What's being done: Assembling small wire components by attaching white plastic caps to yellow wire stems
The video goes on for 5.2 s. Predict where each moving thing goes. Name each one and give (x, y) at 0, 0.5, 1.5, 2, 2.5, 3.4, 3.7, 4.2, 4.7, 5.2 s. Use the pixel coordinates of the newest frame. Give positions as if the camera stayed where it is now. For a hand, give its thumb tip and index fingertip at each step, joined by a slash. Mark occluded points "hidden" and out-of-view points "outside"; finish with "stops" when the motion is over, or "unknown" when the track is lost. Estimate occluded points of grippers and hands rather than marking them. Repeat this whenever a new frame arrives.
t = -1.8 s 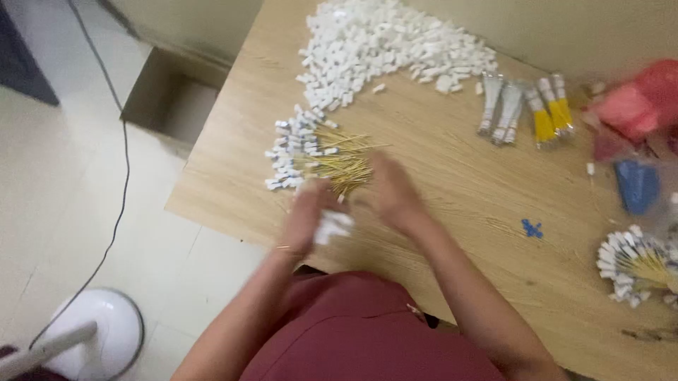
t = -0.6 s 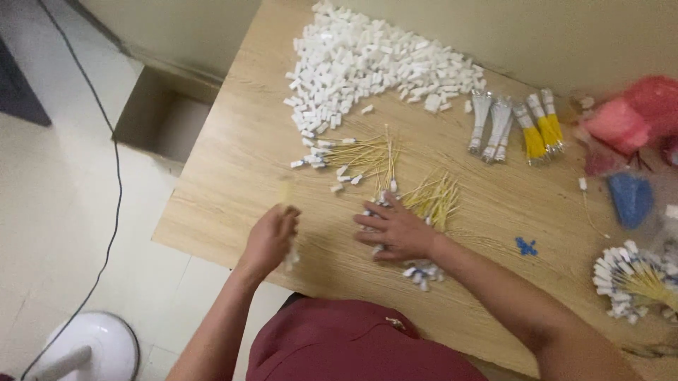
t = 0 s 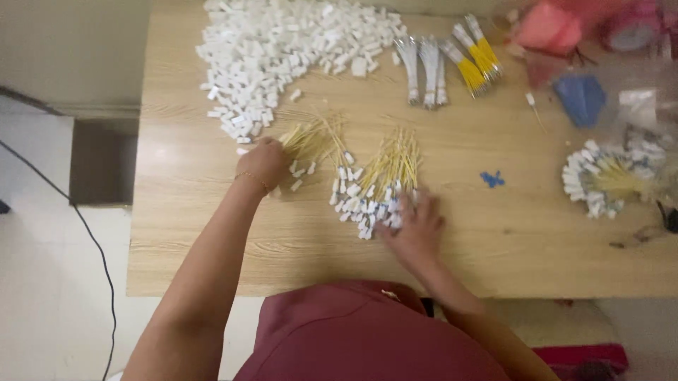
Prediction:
bundle of white-capped yellow wires: (284, 153) (319, 201) (286, 188) (282, 239) (290, 237) (290, 231) (280, 238) (281, 242) (236, 197) (302, 198)
pile of white-capped yellow wires: (381, 185) (399, 162) stops
handful of white-capped yellow wires: hidden (352, 195) (331, 190) (350, 178) (350, 165) (353, 142) (332, 155) (326, 139) (322, 164) (310, 200)
left hand: (284, 163)/(276, 155) (327, 202)/(324, 213) (287, 191)/(283, 195) (288, 229)/(297, 230) (297, 224)/(305, 221) (289, 214)/(296, 212) (279, 222)/(286, 219) (278, 225)/(286, 223) (247, 187)/(255, 193) (317, 204)/(312, 200)
right hand: (375, 226)/(401, 189) (404, 191)/(404, 168) (323, 197)/(334, 184) (329, 168)/(344, 169) (341, 137)/(341, 152) (356, 122)/(338, 138) (330, 139)/(325, 145) (318, 121)/(319, 122) (311, 127)/(310, 142) (303, 194)/(289, 179)

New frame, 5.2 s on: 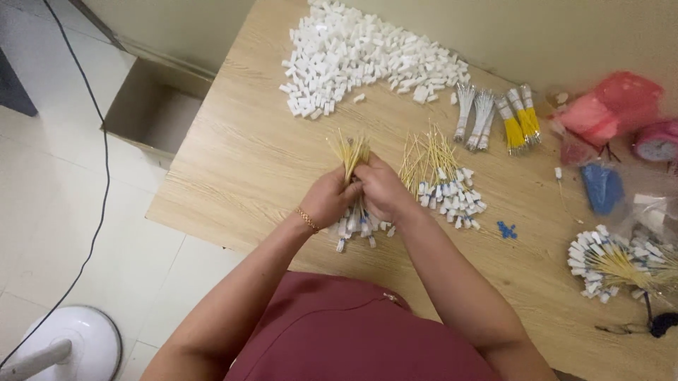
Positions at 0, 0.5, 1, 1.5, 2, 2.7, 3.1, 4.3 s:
bundle of white-capped yellow wires: (352, 180) (278, 207) (276, 219) (284, 227) (283, 230) (292, 232) (291, 233) (361, 184)
handful of white-capped yellow wires: (362, 205) (360, 203) (358, 204) (358, 202) (353, 215) (374, 192) (363, 190) (370, 184)
left hand: (368, 187)/(362, 184) (285, 186)/(291, 197) (280, 200)/(292, 213) (287, 207)/(295, 212) (284, 208)/(291, 213) (295, 213)/(302, 219) (295, 214)/(301, 220) (364, 201)/(350, 194)
right hand: (352, 178)/(343, 161) (360, 194)/(365, 199) (339, 181)/(352, 181) (345, 200)/(369, 187) (348, 214)/(357, 215) (376, 169)/(365, 182) (369, 174)/(363, 177) (357, 170)/(343, 156)

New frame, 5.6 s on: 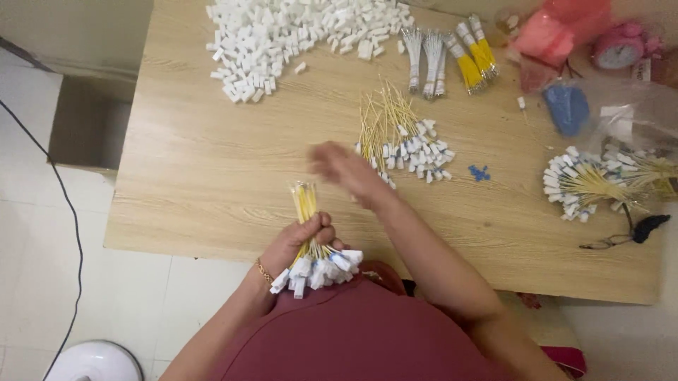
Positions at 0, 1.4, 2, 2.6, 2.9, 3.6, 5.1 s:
bundle of white-capped yellow wires: (312, 246) (303, 242) (304, 243) (302, 242) (303, 244) (304, 243) (297, 243)
handful of white-capped yellow wires: (373, 143) (357, 165) (347, 181) (360, 186) (379, 176) (388, 155) (328, 155)
left hand: (318, 216)/(328, 221) (307, 212)/(316, 219) (309, 213)/(318, 220) (308, 215)/(316, 221) (309, 216)/(316, 221) (310, 216)/(317, 222) (301, 214)/(309, 220)
right hand: (329, 142)/(311, 146) (348, 157)/(365, 151) (340, 181)/(365, 170) (354, 179)/(363, 178) (385, 148)/(377, 150) (393, 135)/(387, 141) (326, 139)/(326, 139)

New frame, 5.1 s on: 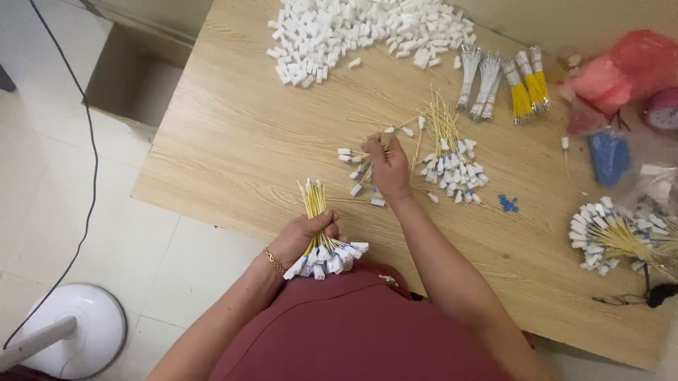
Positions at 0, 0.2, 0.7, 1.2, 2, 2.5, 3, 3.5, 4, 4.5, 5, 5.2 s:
bundle of white-capped yellow wires: (322, 237) (322, 238) (304, 222) (356, 178) (298, 197) (293, 217) (299, 219) (302, 220) stops
handful of white-capped yellow wires: (369, 157) (377, 157) (369, 166) (366, 173) hidden hidden hidden hidden hidden hidden hidden hidden
small bunch of white-capped yellow wires: hidden hidden hidden hidden (400, 184) (400, 184) (396, 178) (402, 195) (387, 196) (387, 196) (391, 188) (393, 178)
left hand: (331, 209)/(338, 217) (332, 210)/(338, 218) (318, 192)/(318, 212) (374, 187)/(359, 183) (288, 165)/(299, 167) (285, 184)/(298, 190) (296, 187)/(305, 193) (302, 189)/(310, 197) stops
right hand: (372, 141)/(371, 141) (391, 134)/(382, 139) (416, 127)/(404, 134) (363, 150)/(348, 147) (358, 202)/(358, 194) (365, 205)/(364, 204) (387, 185)/(397, 189) (402, 181)/(397, 194) (406, 171)/(399, 167) (392, 164)/(392, 153) (403, 172)/(408, 165) (392, 170)/(401, 169)

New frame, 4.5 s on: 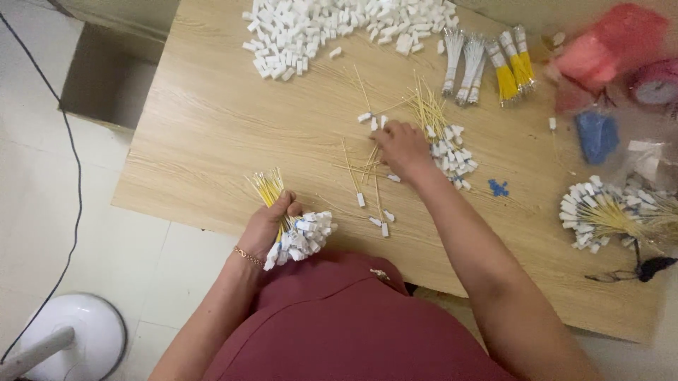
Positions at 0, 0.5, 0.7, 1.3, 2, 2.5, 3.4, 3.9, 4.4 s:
bundle of white-capped yellow wires: (290, 222) (291, 222) (294, 221) (294, 223) (295, 225) (291, 225) (293, 224) (291, 226) (271, 231)
small bunch of white-capped yellow wires: (376, 185) (381, 178) (382, 168) (386, 173) (388, 184) (366, 177) (369, 192) (375, 184) (377, 99)
left hand: (288, 189)/(296, 195) (288, 190)/(296, 198) (291, 189)/(298, 196) (291, 191)/(298, 198) (293, 192)/(301, 199) (290, 196)/(298, 203) (292, 196)/(299, 202) (290, 193)/(296, 206) (267, 202)/(271, 212)
right hand: (381, 154)/(380, 142) (393, 161)/(398, 154) (381, 160)/(391, 159) (386, 174)/(393, 180) (386, 189)/(393, 193) (354, 195)/(375, 186) (370, 202)/(378, 201) (370, 182)/(378, 184) (356, 101)/(359, 120)

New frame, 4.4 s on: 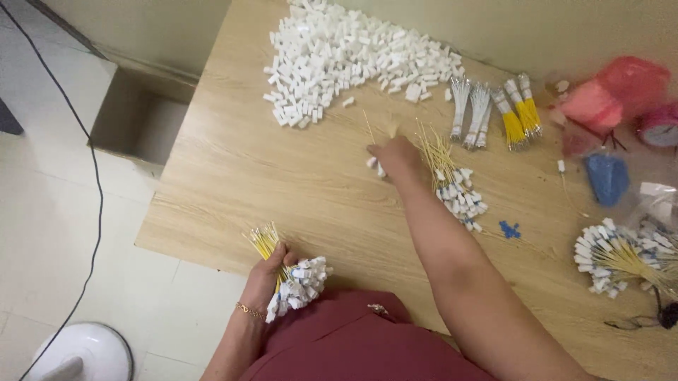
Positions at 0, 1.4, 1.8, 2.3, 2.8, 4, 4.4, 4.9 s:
bundle of white-capped yellow wires: (287, 272) (337, 241) (339, 251) (331, 236) (336, 240) (334, 255) stops
small bunch of white-capped yellow wires: (390, 146) (381, 233) (349, 249) hidden hidden hidden hidden hidden
left hand: (283, 243)/(287, 253) (353, 213)/(347, 229) (356, 227)/(354, 234) (326, 207)/(332, 209) (340, 212)/(349, 219) (338, 227)/(344, 227) (342, 225)/(347, 226) (339, 229)/(344, 231)
right hand: (370, 147)/(372, 164) (370, 212)/(366, 228) (356, 245)/(357, 243) (417, 207)/(393, 197) (385, 220)/(378, 204) (435, 168)/(476, 160) (442, 176)/(453, 172) (454, 170)/(452, 172)

